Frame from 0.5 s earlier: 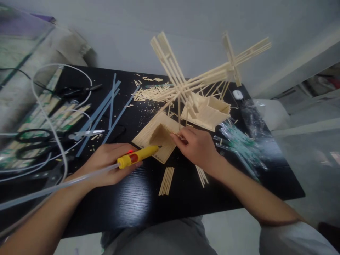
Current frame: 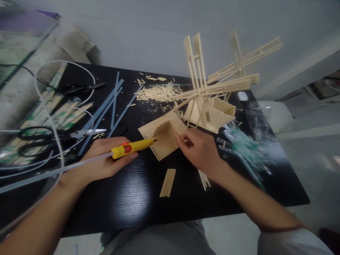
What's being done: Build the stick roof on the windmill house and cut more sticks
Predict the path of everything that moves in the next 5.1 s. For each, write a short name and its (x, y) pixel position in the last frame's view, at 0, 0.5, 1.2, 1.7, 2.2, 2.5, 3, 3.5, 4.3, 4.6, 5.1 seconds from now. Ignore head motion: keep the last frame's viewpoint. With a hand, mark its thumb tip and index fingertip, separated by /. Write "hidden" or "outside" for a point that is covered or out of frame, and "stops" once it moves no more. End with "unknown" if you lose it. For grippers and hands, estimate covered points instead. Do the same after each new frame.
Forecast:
yellow hot glue gun: (133, 147) (138, 149) (134, 145) (135, 144) (135, 144) (137, 143) (137, 144) (138, 155) (117, 143) (120, 152) (135, 157)
short wooden stick: (183, 138) (183, 136) (182, 135) (183, 134) (183, 135) (183, 135) (183, 135) (185, 129) (197, 128) (179, 143) (169, 144)
left hand: (135, 152)/(128, 157) (139, 154)/(139, 150) (138, 149)/(137, 148) (141, 148)/(140, 146) (141, 147)/(141, 145) (142, 147)/(142, 145) (142, 147)/(141, 144) (140, 161)/(140, 157) (126, 148)/(126, 149) (129, 156)/(125, 159) (140, 161)/(132, 161)
right hand: (176, 135)/(184, 145) (178, 134)/(182, 141) (178, 134)/(181, 141) (178, 135)/(181, 141) (177, 135)/(180, 141) (178, 134)/(181, 141) (177, 134)/(180, 142) (177, 132)/(181, 134) (200, 133)/(190, 128) (180, 143)/(175, 144) (175, 144)/(173, 142)

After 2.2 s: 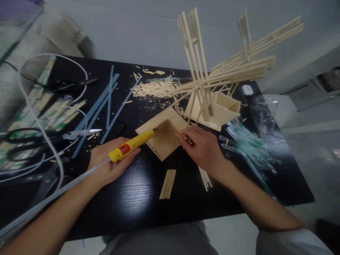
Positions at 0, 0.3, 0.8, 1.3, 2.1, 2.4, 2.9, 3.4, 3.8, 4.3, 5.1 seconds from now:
yellow hot glue gun: (132, 145) (134, 145) (133, 145) (135, 158) (111, 145) (115, 155) (132, 160) (133, 161) (133, 161) (132, 162) (132, 157)
short wooden stick: (183, 135) (184, 135) (183, 135) (185, 128) (199, 128) (179, 144) (169, 145) (169, 146) (169, 146) (167, 147) (164, 148)
left hand: (138, 149)/(138, 147) (139, 148)/(139, 146) (139, 149)/(139, 145) (138, 163)/(137, 160) (121, 151)/(122, 151) (125, 159)/(121, 163) (138, 163)/(129, 164) (139, 165)/(133, 163) (140, 165)/(134, 163) (136, 165)/(136, 163) (138, 162)/(132, 162)
right hand: (177, 135)/(180, 141) (178, 134)/(181, 141) (177, 134)/(180, 141) (177, 131)/(181, 133) (202, 134)/(191, 128) (181, 145)/(175, 145) (175, 144)/(173, 143) (176, 145)/(174, 145) (175, 146)/(173, 145) (174, 147)/(171, 147) (168, 150)/(163, 146)

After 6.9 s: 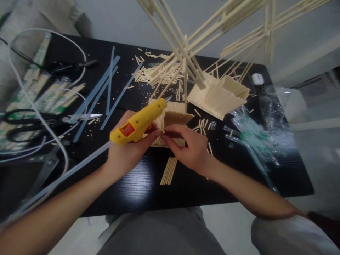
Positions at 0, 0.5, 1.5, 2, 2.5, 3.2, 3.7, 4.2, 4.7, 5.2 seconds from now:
yellow hot glue gun: (139, 121) (145, 126) (147, 130) (146, 130) (146, 130) (147, 130) (137, 129) (131, 123) (121, 120) (129, 160)
short wooden stick: (174, 171) (174, 171) (174, 171) (174, 171) (174, 171) (174, 171) (174, 171) (174, 171) (174, 171) (163, 132)
left hand: (162, 130)/(148, 123) (164, 132)/(153, 128) (159, 133)/(150, 129) (160, 133)/(149, 128) (161, 133)/(150, 129) (160, 133)/(149, 129) (153, 131)/(141, 127) (146, 126)/(134, 122) (133, 125)/(132, 124) (139, 161)/(131, 153)
right hand: (164, 137)/(165, 131) (165, 136)/(164, 131) (166, 137)/(161, 131) (166, 138)/(160, 135) (166, 139)/(159, 134) (166, 139)/(159, 134) (170, 140)/(173, 137) (167, 186)/(177, 159) (168, 185)/(179, 156) (175, 139)/(167, 131)

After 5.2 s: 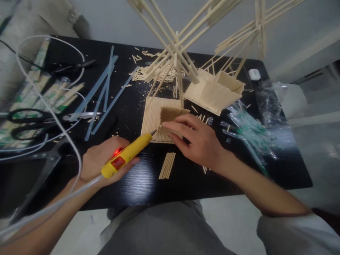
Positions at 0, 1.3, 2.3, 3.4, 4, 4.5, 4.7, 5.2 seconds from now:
yellow hot glue gun: (127, 154) (136, 153) (138, 150) (134, 115) (138, 117) (138, 117) (139, 117) (133, 116)
left hand: (137, 156)/(129, 149) (141, 153)/(133, 150) (144, 153)/(132, 155) (157, 124)/(147, 123) (160, 126)/(151, 127) (160, 125)/(150, 127) (160, 125)/(152, 126) (151, 120)/(145, 122)
right hand: (171, 133)/(163, 126) (173, 132)/(161, 127) (173, 131)/(160, 127) (165, 131)/(162, 128) (163, 130)/(162, 128) (163, 129)/(162, 129) (165, 129)/(162, 128) (170, 132)/(169, 133)

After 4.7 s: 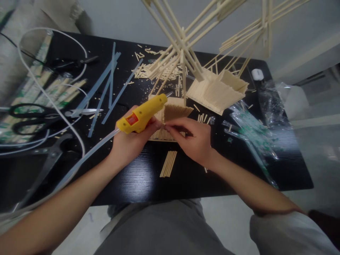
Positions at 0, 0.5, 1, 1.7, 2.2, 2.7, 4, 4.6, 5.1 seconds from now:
yellow hot glue gun: (142, 114) (136, 113) (125, 109) (129, 110) (129, 112) (124, 134) (124, 135) (113, 124) (113, 124)
short wooden stick: (173, 164) (173, 164) (173, 164) (177, 160) (182, 142) (176, 127) (179, 130) (174, 129) (167, 127)
left hand: (162, 123)/(154, 123) (154, 118)/(148, 120) (142, 109)/(138, 115) (142, 114)/(133, 117) (138, 118)/(134, 120) (134, 140)/(129, 140) (136, 140)/(129, 139) (127, 128)/(125, 131) (128, 128)/(125, 131)
right hand: (168, 126)/(165, 126) (173, 130)/(171, 131) (166, 175)/(175, 148) (172, 170)/(179, 151) (179, 143)/(184, 141) (178, 129)/(182, 127) (180, 131)/(184, 129) (178, 127)/(177, 123) (172, 127)/(172, 124)

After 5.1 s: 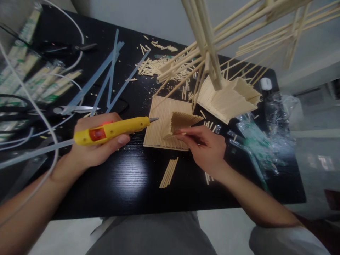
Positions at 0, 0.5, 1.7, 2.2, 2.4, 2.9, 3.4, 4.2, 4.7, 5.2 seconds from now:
yellow hot glue gun: (113, 130) (114, 129) (122, 128) (121, 154) (131, 155) (138, 154) (140, 153) (140, 154) (139, 154) hidden
left hand: (130, 136)/(125, 137) (131, 134)/(127, 135) (138, 134)/(134, 131) (134, 162)/(128, 149) (142, 166)/(134, 151) (146, 161)/(136, 153) (145, 159)/(137, 153) stops
right hand: (178, 135)/(178, 132) (175, 136)/(175, 133) (171, 138)/(171, 136) (175, 139)/(171, 137) (175, 140)/(171, 137) (177, 142)/(169, 141) (176, 140)/(170, 140) (179, 141)/(173, 143) (181, 139)/(174, 141) (183, 139)/(174, 140)

